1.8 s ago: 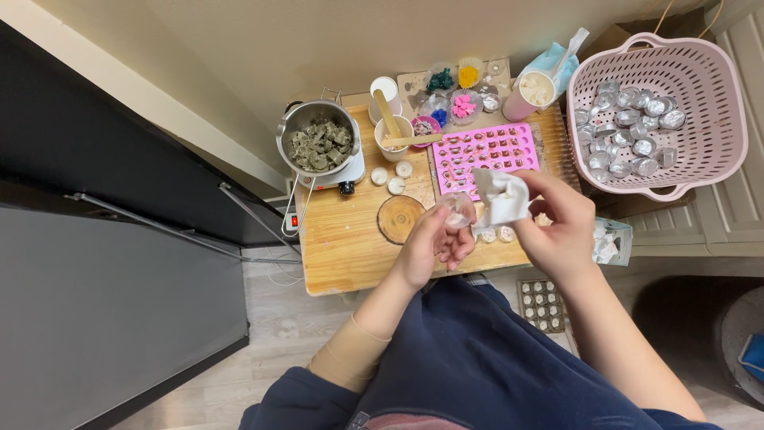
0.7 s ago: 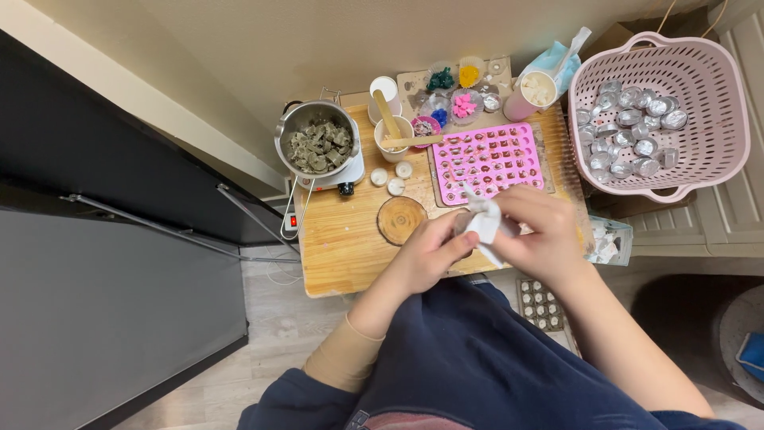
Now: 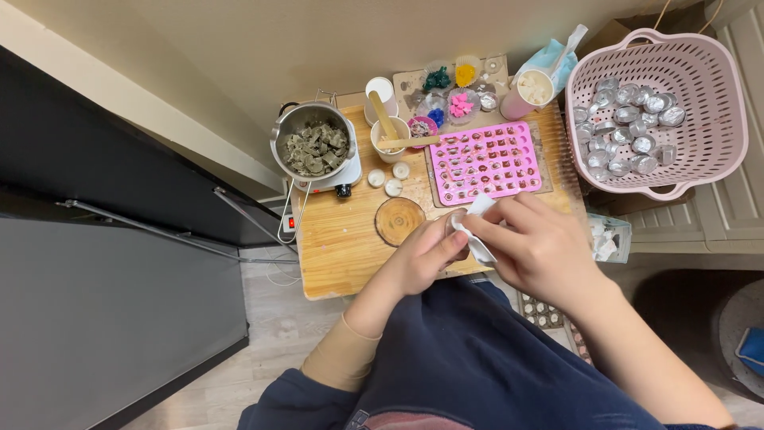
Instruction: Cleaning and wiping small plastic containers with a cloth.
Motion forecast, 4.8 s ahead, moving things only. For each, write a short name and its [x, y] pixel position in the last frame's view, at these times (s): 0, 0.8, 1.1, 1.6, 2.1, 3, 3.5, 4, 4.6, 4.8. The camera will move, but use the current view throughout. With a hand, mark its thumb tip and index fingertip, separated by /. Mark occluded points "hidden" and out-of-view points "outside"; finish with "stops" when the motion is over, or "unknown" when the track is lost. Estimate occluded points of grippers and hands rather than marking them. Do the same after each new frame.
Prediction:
white wiping cloth: [476, 229] [490, 239] [480, 237] [481, 236] [495, 246] [490, 232] [490, 231] [534, 214] [568, 229] [581, 242]
small clear plastic cup: [457, 223] [459, 225] [464, 225] [461, 228] [464, 225] [469, 224] [468, 227] [484, 223] [443, 222] [456, 211]
left hand: [464, 232]/[472, 238] [475, 242]/[469, 207] [482, 244]/[473, 211] [478, 244]/[469, 213] [481, 250]/[479, 205] [483, 237]/[479, 200] [476, 238]/[481, 201] [501, 244]/[495, 199] [452, 202]/[459, 204] [456, 205]/[454, 227]
right hand: [492, 242]/[463, 219] [492, 242]/[482, 219] [482, 242]/[468, 219] [483, 242]/[471, 222] [488, 246]/[477, 243] [497, 226]/[495, 204] [491, 218]/[494, 211] [540, 204]/[528, 196] [580, 215]/[567, 212] [597, 224]/[586, 222]

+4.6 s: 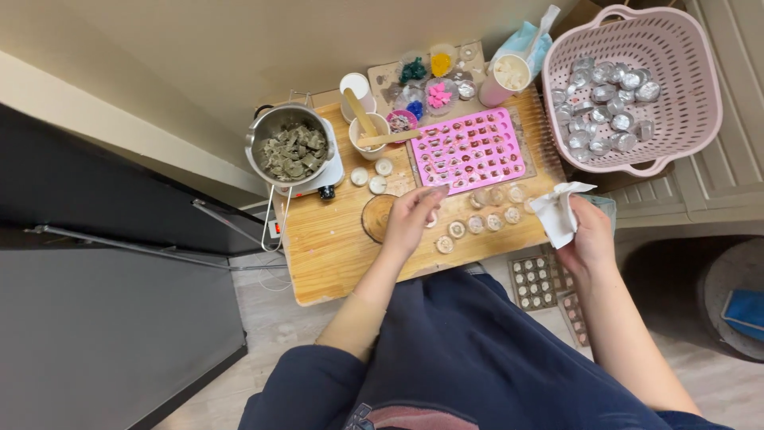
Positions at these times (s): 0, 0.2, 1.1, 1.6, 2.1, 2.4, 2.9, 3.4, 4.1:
white wiping cloth: [557, 211] [572, 222] [619, 213] [608, 237] [613, 239] [615, 206] [581, 196] [573, 206] [586, 195]
small clear plastic cup: [430, 216] [443, 203] hidden hidden [442, 221] stops
small clear plastic cup: [479, 198] [479, 198] [479, 198] [479, 198] [490, 203] [530, 208] [542, 200] [541, 197] [569, 191]
left hand: [438, 194]/[446, 195] [443, 196]/[443, 218] [456, 205]/[440, 217] [485, 210]/[468, 192] [507, 213]/[497, 191] [556, 222]/[538, 192] [570, 218]/[560, 181] [563, 210]/[555, 177] [598, 205]/[590, 168]
right hand: [568, 197]/[556, 194] [586, 203]/[576, 202] [622, 209]/[629, 205] [610, 234]/[614, 230] [616, 233]/[617, 228] [616, 201]/[608, 187] [596, 207]/[572, 186] [588, 222]/[575, 212] [588, 211]/[582, 205]

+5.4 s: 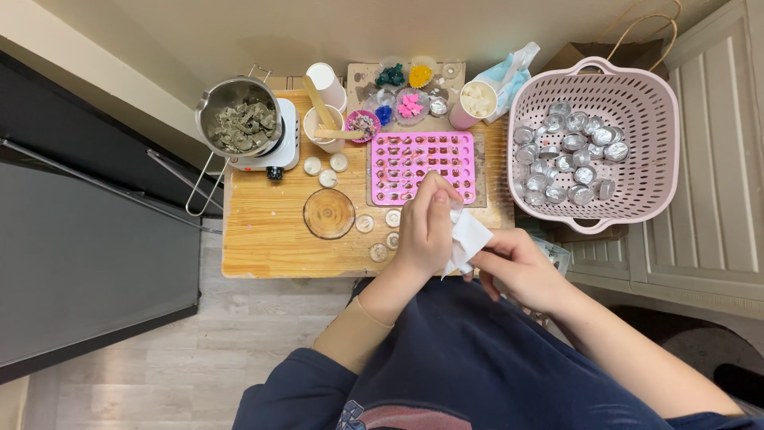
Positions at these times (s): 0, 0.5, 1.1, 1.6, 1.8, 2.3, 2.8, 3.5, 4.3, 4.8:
white wiping cloth: [466, 240] [476, 243] [490, 243] [491, 232] [480, 230] [487, 258] [498, 267] [501, 260] [501, 227] [495, 238]
small clear plastic cup: [455, 217] [462, 220] [471, 224] [470, 218] [471, 220] [474, 226] stops
left hand: [440, 191]/[454, 199] [453, 210]/[459, 203] [492, 253]/[474, 209] [460, 236]/[474, 185] [468, 202]/[480, 210] [484, 230]/[482, 220] [494, 244]/[502, 206] [495, 251]/[476, 211] [458, 213]/[486, 217] [460, 203]/[475, 222]
right hand: [472, 258]/[463, 267] [493, 241]/[487, 260] [497, 228]/[487, 247] [486, 230]/[482, 246] [474, 236]/[469, 250] [491, 247]/[493, 254] [503, 225]/[505, 251] [504, 230]/[506, 250] [504, 224]/[488, 245] [500, 227]/[498, 257]

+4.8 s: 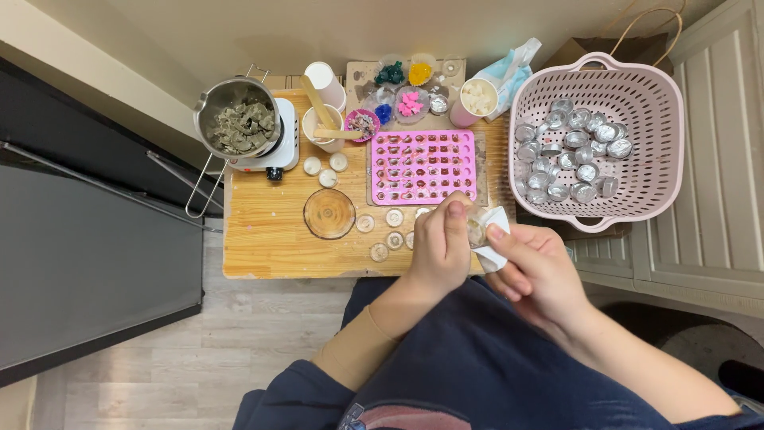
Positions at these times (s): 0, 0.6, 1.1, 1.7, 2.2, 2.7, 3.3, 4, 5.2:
white wiping cloth: [493, 238] [505, 239] [504, 230] [498, 253] [489, 251] [486, 239] [486, 248] [491, 246] [536, 270]
small clear plastic cup: [476, 227] [484, 238] [476, 224] [475, 239] [474, 236] [471, 233] [472, 236] [459, 231] [448, 237]
left hand: [457, 202]/[473, 221] [483, 215]/[481, 212] [497, 240]/[483, 203] [481, 260]/[481, 218] [466, 255]/[489, 207] [467, 255]/[482, 205] [469, 257]/[480, 213] [465, 252]/[468, 205] [458, 258]/[465, 222]
right hand: [498, 226]/[496, 256] [508, 228]/[502, 250] [509, 223]/[502, 251] [506, 232]/[504, 249] [501, 226]/[504, 246] [498, 226]/[498, 256] [504, 225]/[506, 250] [509, 223]/[505, 235] [536, 273]/[537, 273]

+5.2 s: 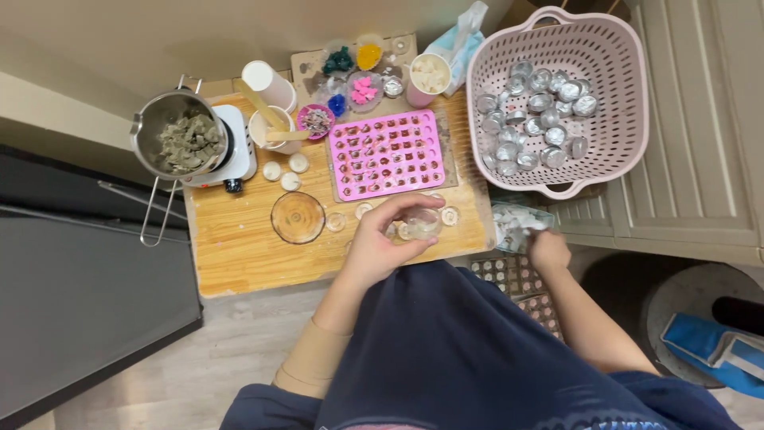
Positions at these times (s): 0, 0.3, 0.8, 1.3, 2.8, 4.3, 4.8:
white wiping cloth: [525, 238] [527, 241] [514, 225] [503, 226] [507, 225] [455, 212] [431, 219]
small clear plastic cup: [420, 222] [428, 222] [385, 205] hidden [345, 202] [339, 211] [339, 211]
small clear plastic cup: hidden hidden [411, 201] [411, 201] [411, 201] [433, 220] [428, 231]
left hand: [433, 241]/[435, 204] [439, 252]/[437, 203] [395, 218]/[391, 185] [389, 215]/[380, 190] [375, 217]/[364, 189] [451, 248]/[446, 205] [448, 255]/[445, 223]
right hand: [525, 240]/[526, 240] [530, 233]/[535, 231] [517, 220]/[523, 214] [504, 222]/[507, 219] [509, 225]/[511, 224] [464, 215]/[456, 198] [460, 247]/[427, 224]

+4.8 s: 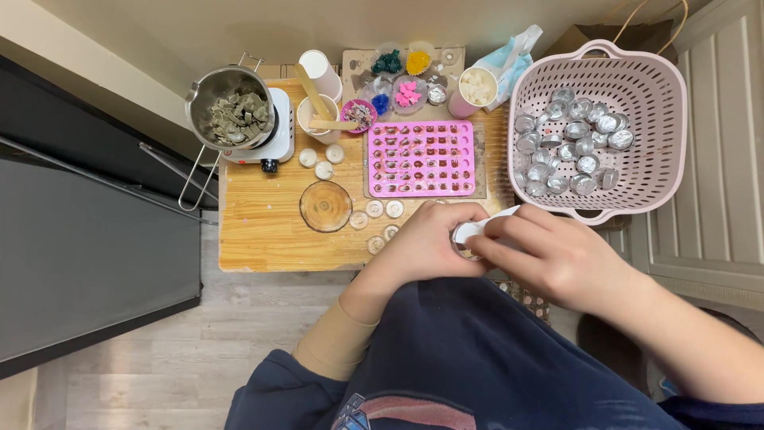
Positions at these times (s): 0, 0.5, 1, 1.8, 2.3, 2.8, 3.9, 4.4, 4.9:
white wiping cloth: [480, 227] [466, 236] [486, 261] [476, 241] [477, 233] [484, 226] [538, 248] [568, 237] [493, 225]
small clear plastic cup: [466, 240] [466, 234] [458, 228] [444, 219] [459, 218] [460, 208] [465, 212] [475, 219] [476, 225]
left hand: [487, 266]/[488, 235] [471, 240]/[474, 230] [465, 231]/[467, 219] [459, 241]/[463, 215] [459, 217]/[448, 208] [474, 207]/[463, 190] [486, 236]/[486, 198] [497, 242]/[497, 204] [488, 240]/[496, 205]
right hand: [503, 260]/[477, 232] [498, 254]/[477, 229] [466, 240]/[460, 247] [460, 222]/[452, 230] [475, 227]/[465, 228] [488, 218]/[483, 216] [537, 252]/[543, 242] [579, 223]/[576, 214] [490, 223]/[493, 213]

